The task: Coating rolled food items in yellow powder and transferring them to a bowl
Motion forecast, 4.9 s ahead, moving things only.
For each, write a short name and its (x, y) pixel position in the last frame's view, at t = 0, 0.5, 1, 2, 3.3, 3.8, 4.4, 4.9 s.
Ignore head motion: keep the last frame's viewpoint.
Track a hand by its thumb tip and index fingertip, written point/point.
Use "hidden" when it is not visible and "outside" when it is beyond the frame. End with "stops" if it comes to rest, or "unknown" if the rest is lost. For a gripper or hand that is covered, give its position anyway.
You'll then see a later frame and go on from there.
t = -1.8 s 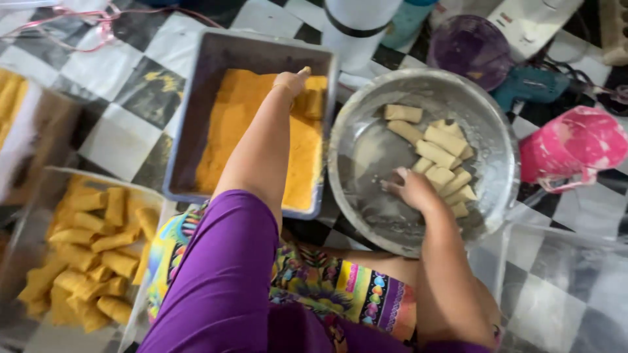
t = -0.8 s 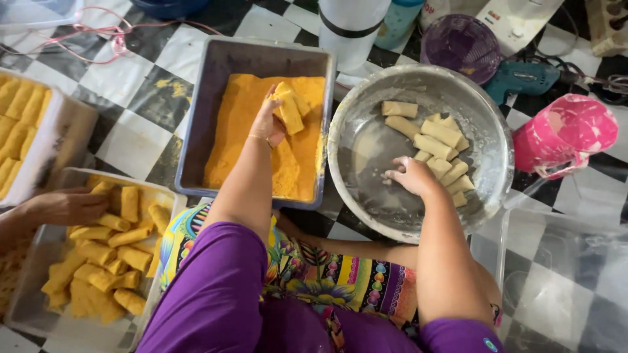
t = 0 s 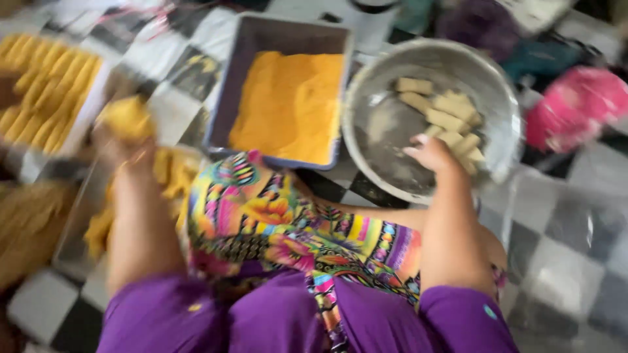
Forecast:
rolled pastry: (415, 102) (415, 102) (417, 105) (405, 116) (326, 129) (325, 123) (323, 114) (272, 79)
rolled pastry: (414, 86) (414, 86) (414, 86) (414, 86) (414, 86) (410, 101) (378, 132) (386, 117)
left hand: (107, 120)/(114, 105) (100, 115)/(114, 101) (299, 74)/(282, 61) (319, 93)/(310, 86) (319, 106)/(318, 123) (317, 105)/(301, 107) (318, 129)/(320, 122) (320, 117)/(321, 97)
right hand: (408, 153)/(415, 143) (426, 125)/(432, 118) (422, 112)/(430, 98) (397, 100)/(395, 103) (343, 97)/(339, 94) (409, 95)/(425, 87) (376, 135)/(383, 135) (379, 104)/(374, 109)

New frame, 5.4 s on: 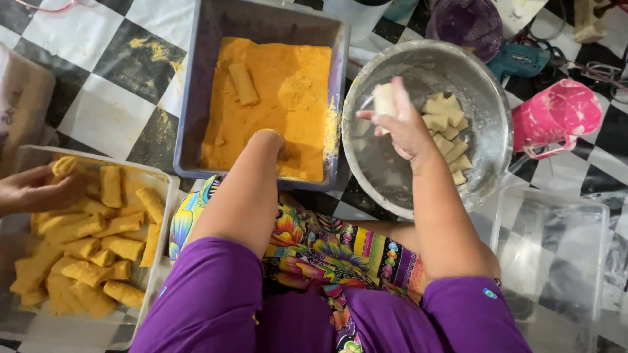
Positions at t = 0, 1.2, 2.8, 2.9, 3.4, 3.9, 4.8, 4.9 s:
rolled pastry: (385, 101) hidden (303, 67) stops
rolled pastry: hidden (379, 128) (300, 136) (303, 138) (294, 138) (304, 144) (328, 77) (327, 70)
rolled pastry: hidden (424, 130) (424, 130) (424, 130) (424, 128) (385, 131) (363, 135) (363, 127)
left hand: (292, 165)/(280, 160) (306, 111)/(300, 112) (292, 157)/(300, 129) (303, 139)/(302, 135) (289, 110)/(281, 112) (308, 144)/(302, 137) (304, 94)/(290, 87) (297, 100)/(286, 91)
right hand: (374, 122)/(397, 82) (386, 125)/(380, 129) (353, 107)/(355, 103) (390, 113)/(401, 108) (415, 133)/(438, 124) (386, 143)/(394, 126) (353, 145)/(367, 137) (355, 135)/(367, 124)

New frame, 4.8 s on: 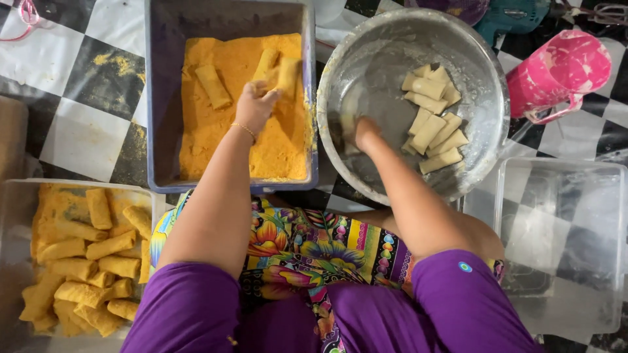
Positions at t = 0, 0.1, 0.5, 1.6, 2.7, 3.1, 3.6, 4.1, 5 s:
rolled pastry: (348, 127) (347, 119) (341, 121) (276, 131) (292, 129) (231, 82) (245, 87) stops
rolled pastry: (428, 133) (428, 133) (428, 133) (428, 133) (349, 112) (336, 109) (363, 103) (359, 78) (290, 131)
rolled pastry: hidden hidden hidden hidden (424, 126) (424, 126) (424, 126) (424, 126) (417, 111)
left hand: (281, 92)/(267, 86) (277, 98)/(265, 91) (289, 117)/(282, 97) (281, 139)/(282, 126) (288, 145)/(289, 126) (249, 93)/(218, 69) (289, 121)/(290, 104) (265, 161)/(264, 154) (287, 106)/(272, 114)
right hand: (341, 138)/(355, 128) (341, 128)/(353, 115) (343, 110)/(340, 99) (361, 89)/(363, 86) (347, 116)/(358, 111) (346, 105)/(338, 102) (367, 79)/(354, 102) (349, 99)/(373, 56) (415, 118)/(437, 115)

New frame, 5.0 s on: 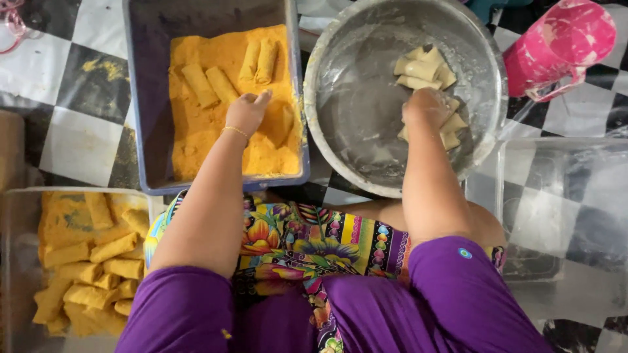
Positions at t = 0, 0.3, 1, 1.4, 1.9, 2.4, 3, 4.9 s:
rolled pastry: (283, 126) (283, 126) (278, 117) (284, 122) (248, 104) (262, 108) (237, 109) (237, 109)
rolled pastry: (408, 98) (406, 94) (332, 92) (365, 133) (377, 156) (365, 144) (395, 104) hidden
left hand: (276, 101)/(262, 111) (262, 84)/(263, 91) (288, 110)/(271, 107) (292, 130)/(278, 121) (246, 110)/(213, 91) (266, 126)/(250, 111) (278, 125)/(270, 122) (266, 108)/(271, 108)
right hand: (407, 106)/(430, 101) (396, 109)/(417, 98) (339, 86)/(338, 89) (361, 132)/(365, 126) (373, 157)/(374, 154) (358, 138)/(354, 132) (408, 76)/(378, 104) (410, 114)/(420, 107)

